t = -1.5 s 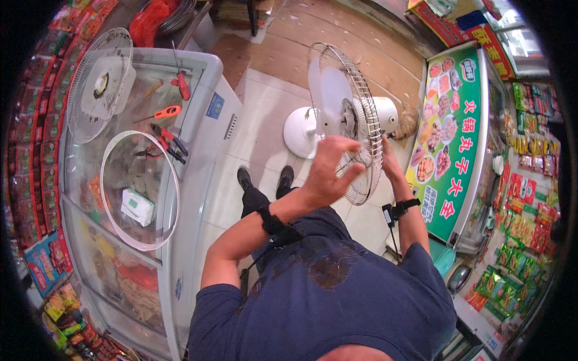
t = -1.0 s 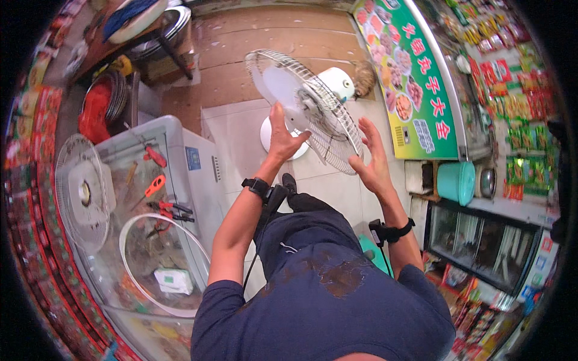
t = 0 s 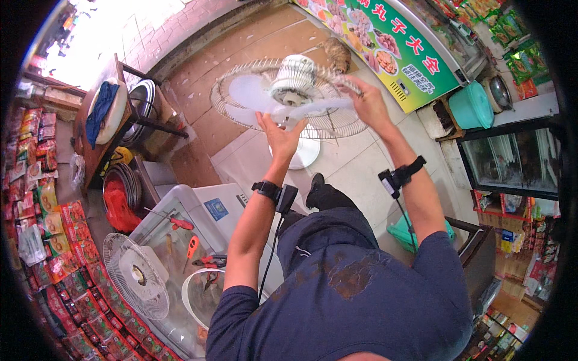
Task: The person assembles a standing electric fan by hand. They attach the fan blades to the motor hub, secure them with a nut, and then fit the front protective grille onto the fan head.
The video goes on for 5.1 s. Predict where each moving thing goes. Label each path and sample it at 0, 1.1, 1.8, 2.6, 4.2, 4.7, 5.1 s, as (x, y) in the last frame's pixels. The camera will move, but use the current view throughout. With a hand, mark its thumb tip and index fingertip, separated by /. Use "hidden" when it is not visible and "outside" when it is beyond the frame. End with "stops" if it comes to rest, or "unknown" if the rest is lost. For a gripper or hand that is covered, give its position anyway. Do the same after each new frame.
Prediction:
translucent white plastic fan blade: (287, 115) (300, 126) (296, 102) (293, 105) (259, 132) (242, 146) (252, 152)
white standing fan with rear wire grille: (293, 90) (301, 124) stops
left hand: (305, 122)/(269, 109) (295, 132)/(288, 125) (296, 107)/(283, 99) (292, 114)/(289, 101) (264, 139)/(263, 127) (246, 150)/(265, 139) (260, 157)/(276, 145)
right hand: (348, 90)/(341, 77) (348, 152)/(355, 138) (306, 113)/(317, 104) (312, 126)/(317, 112) (295, 116)/(293, 95) (288, 137)/(290, 111) (290, 145)/(290, 122)

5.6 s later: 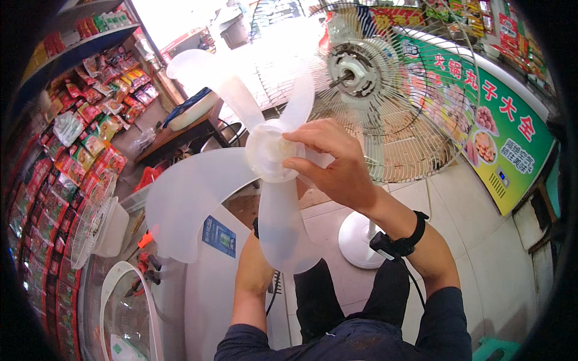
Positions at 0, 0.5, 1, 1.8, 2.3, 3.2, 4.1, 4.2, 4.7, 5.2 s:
translucent white plastic fan blade: (275, 152) (272, 159) (277, 147) (277, 162) (293, 155) (290, 134) stops
left hand: (272, 140)/(301, 129) (277, 127)/(293, 111) (276, 125)/(292, 107) (278, 139)/(268, 117) (306, 151)/(272, 116) (324, 149)/(270, 105) (320, 155)/(262, 108) (321, 155)/(264, 106) (321, 154)/(267, 107) (322, 156)/(269, 108)
right hand: (291, 162)/(291, 137) (290, 154)/(289, 146) (299, 137)/(294, 131) (298, 146)/(296, 145) (314, 150)/(305, 142) (334, 93)/(320, 94) (335, 80)/(322, 85) (336, 79)/(319, 82) (336, 83)/(324, 87) (344, 79)/(330, 85)

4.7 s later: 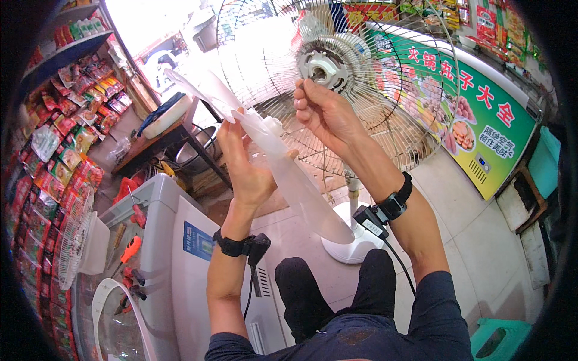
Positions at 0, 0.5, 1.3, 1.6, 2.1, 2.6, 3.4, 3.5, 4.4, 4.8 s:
translucent white plastic fan blade: (265, 135) (266, 136) (266, 134) (266, 135) (269, 134) (280, 142) (341, 222) (348, 220) (369, 190) (368, 192)
left hand: (297, 153)/(239, 109) (298, 155)/(241, 110) (298, 153)/(242, 107) (298, 152)/(240, 105) (294, 147)/(241, 107) (302, 164)/(253, 119) (238, 107)/(230, 104) (274, 85)/(253, 72) (324, 83)/(333, 71) (325, 83)/(336, 78)
right hand: (309, 80)/(296, 84) (317, 75)/(303, 82) (303, 79)/(292, 85) (307, 88)/(294, 92) (390, 168)/(420, 146) (387, 257)/(377, 177) (388, 190)/(390, 182) (389, 197)/(394, 188) (396, 155)/(394, 144) (399, 155)/(397, 145)

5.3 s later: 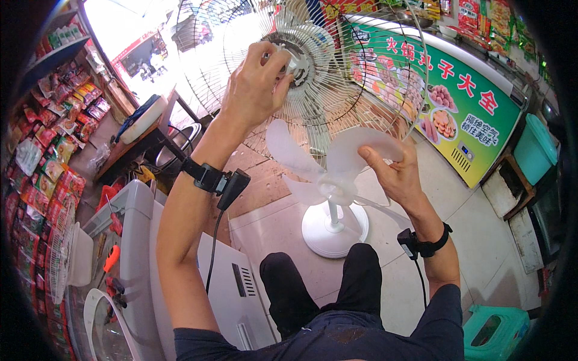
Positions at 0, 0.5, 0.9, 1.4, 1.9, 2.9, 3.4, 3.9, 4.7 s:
translucent white plastic fan blade: (335, 188) (336, 188) (337, 186) (333, 212) (272, 199) (251, 97) (251, 87) (234, 99) (221, 104)
left hand: (288, 79)/(287, 60) (277, 78)/(293, 70) (279, 77)/(294, 70) (268, 193)/(246, 173) (297, 213)/(247, 186) (267, 119)/(227, 65) (265, 115)/(223, 66) (253, 119)/(211, 76) (240, 113)/(209, 87)
right hand: (361, 151)/(359, 144) (362, 150)/(362, 140) (362, 151)/(362, 142) (385, 204)/(388, 196) (311, 230)/(313, 211) (350, 150)/(333, 121) (376, 169)/(376, 146) (337, 178)/(362, 148) (344, 157)/(351, 138)

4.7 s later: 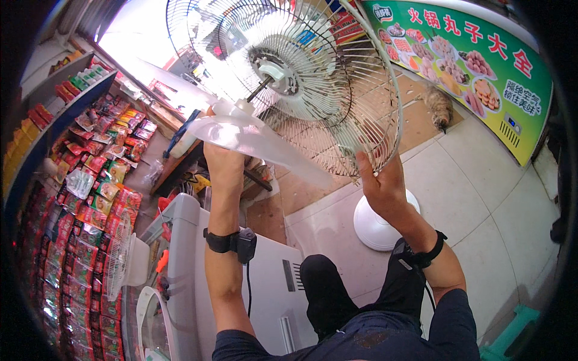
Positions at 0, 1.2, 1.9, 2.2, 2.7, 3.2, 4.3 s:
translucent white plastic fan blade: (233, 122) (241, 111) (243, 108) (244, 112) (233, 122) stops
left hand: (250, 128)/(222, 107) (230, 112)/(230, 115) (256, 124)/(218, 89) (256, 128)/(224, 96) (248, 139)/(210, 107) (249, 137)/(208, 106) (250, 138)/(204, 105)
right hand: (362, 154)/(367, 132) (368, 154)/(378, 120) (338, 165)/(342, 147) (346, 159)/(339, 151) (347, 161)/(344, 159) (346, 162)/(346, 156) (344, 166)/(346, 148)

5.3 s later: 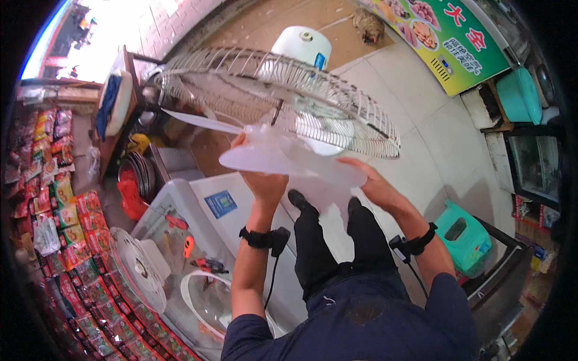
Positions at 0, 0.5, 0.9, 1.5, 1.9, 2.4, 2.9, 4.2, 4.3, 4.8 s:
translucent white plastic fan blade: (271, 149) (281, 151) (284, 155) (276, 166) (275, 155) (274, 147) (276, 152) (282, 148) stops
left hand: (288, 153)/(247, 137) (304, 158)/(263, 142) (308, 165)/(265, 146) (298, 171)/(256, 159) (303, 165)/(274, 140) (301, 160)/(257, 137) (303, 166)/(263, 139) (311, 164)/(268, 133) (307, 164)/(263, 133) (307, 163)/(262, 134)
right hand: (343, 176)/(334, 161) (358, 219)/(337, 161) (317, 149)/(315, 128) (295, 116)/(288, 112) (297, 132)/(294, 116) (296, 144)/(293, 116) (291, 145)/(293, 117) (306, 78)/(295, 34) (309, 84)/(293, 38) (303, 92)/(292, 43)

